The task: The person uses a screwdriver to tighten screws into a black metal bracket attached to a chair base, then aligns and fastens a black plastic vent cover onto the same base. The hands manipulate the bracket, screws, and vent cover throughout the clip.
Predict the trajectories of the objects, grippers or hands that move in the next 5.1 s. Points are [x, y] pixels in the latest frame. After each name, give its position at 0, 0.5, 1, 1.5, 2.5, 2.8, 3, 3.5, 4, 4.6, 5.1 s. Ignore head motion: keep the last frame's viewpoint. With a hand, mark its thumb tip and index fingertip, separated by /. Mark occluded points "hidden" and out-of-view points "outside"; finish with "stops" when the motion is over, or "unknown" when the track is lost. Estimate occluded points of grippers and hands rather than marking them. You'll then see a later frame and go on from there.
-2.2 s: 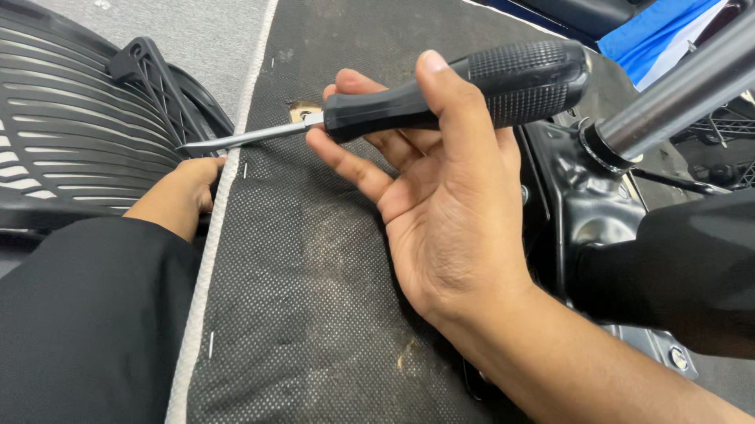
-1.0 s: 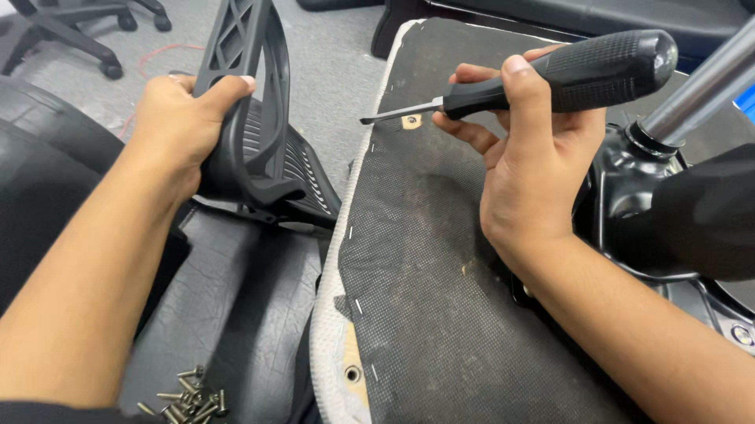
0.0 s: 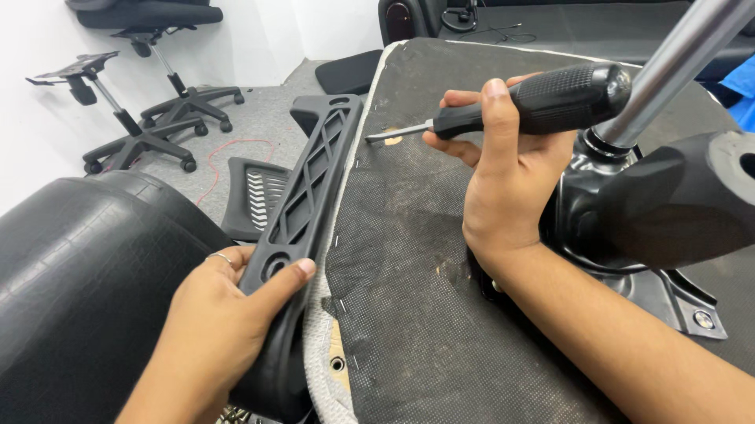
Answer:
black-handled screwdriver: [475, 118] [534, 107] [550, 99] [541, 77] [358, 206] [351, 218] [329, 244] [313, 271] [322, 281] [321, 278] [317, 289]
black plastic lattice armrest: [297, 212] [333, 236] [334, 242] [326, 246] [342, 296] [334, 303] [329, 309] [334, 326] [334, 319] [331, 323] [330, 331]
left hand: [299, 270]/[282, 272] [339, 309]/[297, 292] [325, 307]/[299, 280] [311, 292]/[310, 256] outside/[286, 282] outside/[293, 272] outside/[291, 298] [248, 386]/[275, 332] outside outside [210, 368]/[211, 346]
right hand: [495, 90]/[503, 82] [525, 83]/[543, 76] [542, 68]/[555, 62] [597, 9]/[576, 24] [321, 217]/[327, 173] [302, 254]/[312, 202] [292, 277]/[302, 238] [284, 287]/[281, 249] [286, 301]/[290, 268] [283, 299]/[290, 262] [280, 308]/[290, 274]

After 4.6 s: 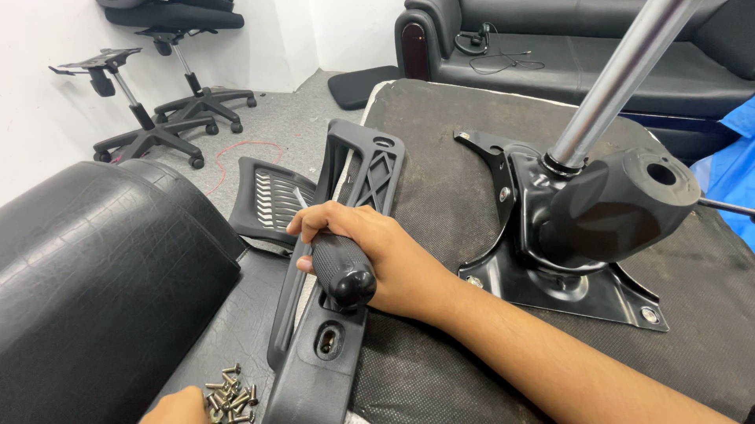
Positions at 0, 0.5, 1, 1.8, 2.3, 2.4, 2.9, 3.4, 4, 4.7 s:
black-handled screwdriver: [334, 257] [330, 266] [324, 274] [328, 273] [328, 274] [329, 273] [330, 275] [332, 276] [335, 271] [344, 260]
metal screw: hidden [235, 323] [299, 340] [316, 359] [321, 361] [320, 346] [316, 350] [314, 357] [325, 343] [336, 344]
left hand: [203, 418]/[195, 417] [224, 336]/[225, 318] [291, 356]/[300, 331] [307, 369]/[317, 356] [317, 383]/[311, 355] [320, 362]/[312, 344] [314, 357]/[314, 347] [308, 371]/[318, 352] [320, 361]/[326, 337] [331, 362]/[323, 343]
right hand: [300, 271]/[308, 241] [297, 278]/[308, 250] [302, 289]/[293, 250] [298, 287]/[298, 254] [298, 288]/[298, 255] [298, 288]/[298, 254] [301, 288]/[295, 249] [303, 290]/[295, 249] [305, 281]/[306, 248] [310, 275]/[319, 246]

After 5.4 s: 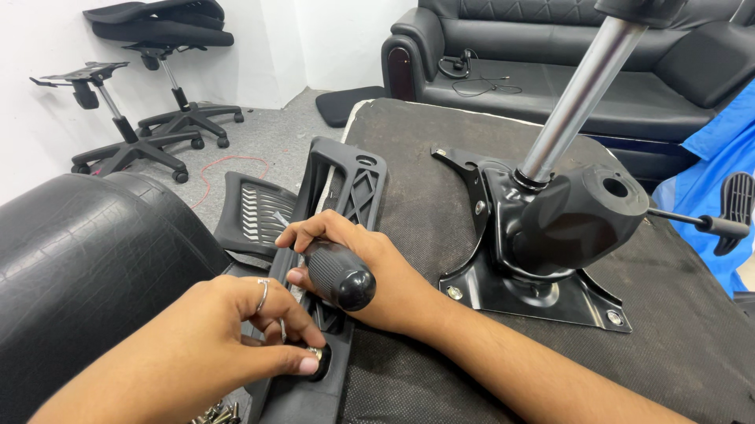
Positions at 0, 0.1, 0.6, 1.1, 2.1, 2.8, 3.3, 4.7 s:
black-handled screwdriver: [330, 266] [331, 266] [328, 264] [330, 262] [330, 269] [326, 267] [350, 240] [462, 214]
black plastic lattice armrest: [329, 313] [329, 313] [328, 311] [327, 312] [326, 315] [323, 316] [326, 299] [328, 282]
left hand: [310, 369]/[305, 357] [318, 370]/[317, 355] [307, 370]/[303, 352] [308, 358]/[311, 342] [319, 359]/[339, 341] [296, 356]/[269, 328] [305, 375]/[282, 304] [313, 371]/[334, 350]
right hand: [290, 277]/[303, 249] [289, 278]/[303, 249] [287, 276]/[302, 246] [290, 273]/[302, 247] [291, 279]/[302, 252] [285, 282]/[298, 251] [315, 253]/[332, 225] [430, 155]/[519, 137]

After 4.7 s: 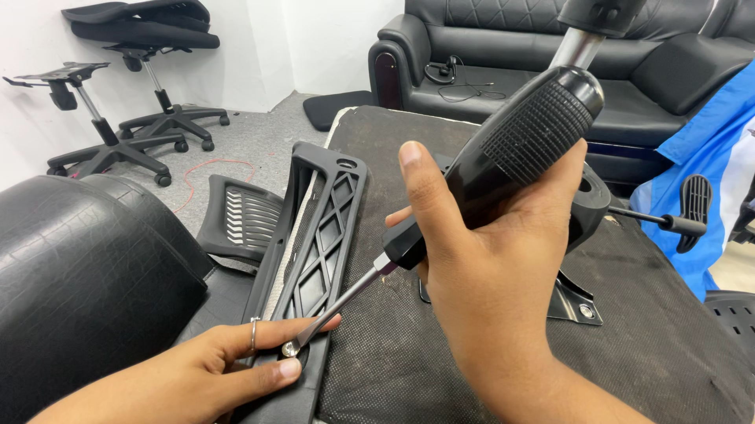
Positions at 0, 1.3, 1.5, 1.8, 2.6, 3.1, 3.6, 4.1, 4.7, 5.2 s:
black-handled screwdriver: [442, 212] [350, 187] [334, 186] [298, 179] [309, 155] [326, 165] [360, 146] [326, 156] [339, 138] [324, 140]
black plastic lattice armrest: [315, 280] [314, 300] [314, 300] [312, 303] [317, 298] [327, 288] [319, 275] [317, 265] [323, 272] [322, 275]
metal screw: [290, 350] [293, 359] [294, 358] [292, 358] [297, 367] [304, 362] [299, 339] [294, 330] [304, 334] [301, 337]
left hand: [300, 368]/[321, 347] [304, 374]/[333, 342] [301, 373]/[331, 343] [301, 366]/[338, 337] [303, 372]/[338, 341] [308, 383]/[335, 337] [307, 362]/[317, 304] [306, 340]/[316, 315] [312, 331]/[329, 318] [307, 331]/[328, 320]
right hand: [412, 155]/[496, 138] [313, 167]/[381, 88] [292, 177]/[383, 53] [242, 184]/outside [284, 169]/outside [306, 130]/outside [352, 95]/outside [277, 105]/outside [319, 98]/outside [329, 112]/outside

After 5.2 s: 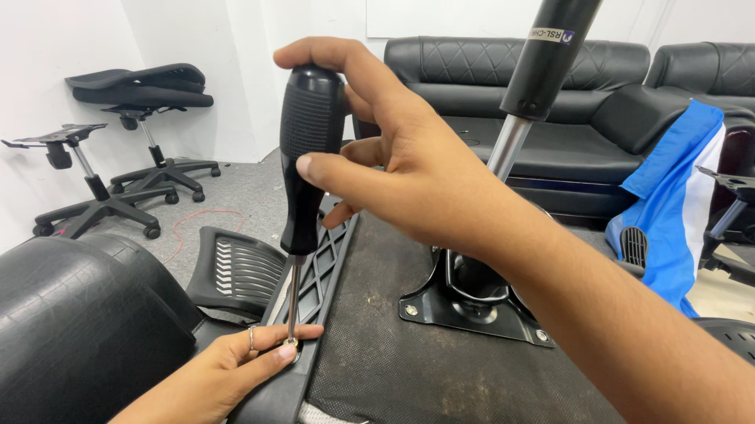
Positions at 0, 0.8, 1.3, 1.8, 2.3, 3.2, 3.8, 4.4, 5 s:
black-handled screwdriver: [304, 191] [308, 192] [304, 193] [299, 196] [290, 200] [288, 200] [306, 196] [314, 194] [309, 198]
left hand: [297, 347]/[316, 338] [298, 354]/[318, 336] [301, 355]/[319, 337] [301, 355]/[317, 336] [299, 360]/[318, 339] [302, 358]/[319, 340] [305, 355]/[320, 336] stops
right hand: [307, 173]/[288, 58] [295, 159]/[288, 72] [285, 159]/[269, 56] [283, 164]/[255, 53] [276, 171]/[255, 69] [286, 168]/[243, 69] [312, 166]/[275, 64] [329, 165]/[293, 55] [306, 170]/[289, 63]

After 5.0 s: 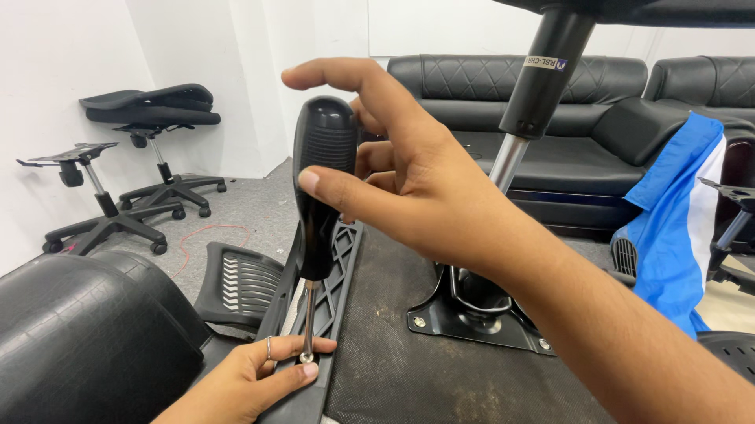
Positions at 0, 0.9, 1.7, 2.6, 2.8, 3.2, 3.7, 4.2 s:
right hand: [316, 189]/[300, 91] [324, 184]/[294, 84] [322, 177]/[301, 95] [320, 180]/[308, 87] [320, 179]/[296, 90] [311, 188]/[292, 90] [310, 185]/[286, 83] [310, 187]/[291, 78]

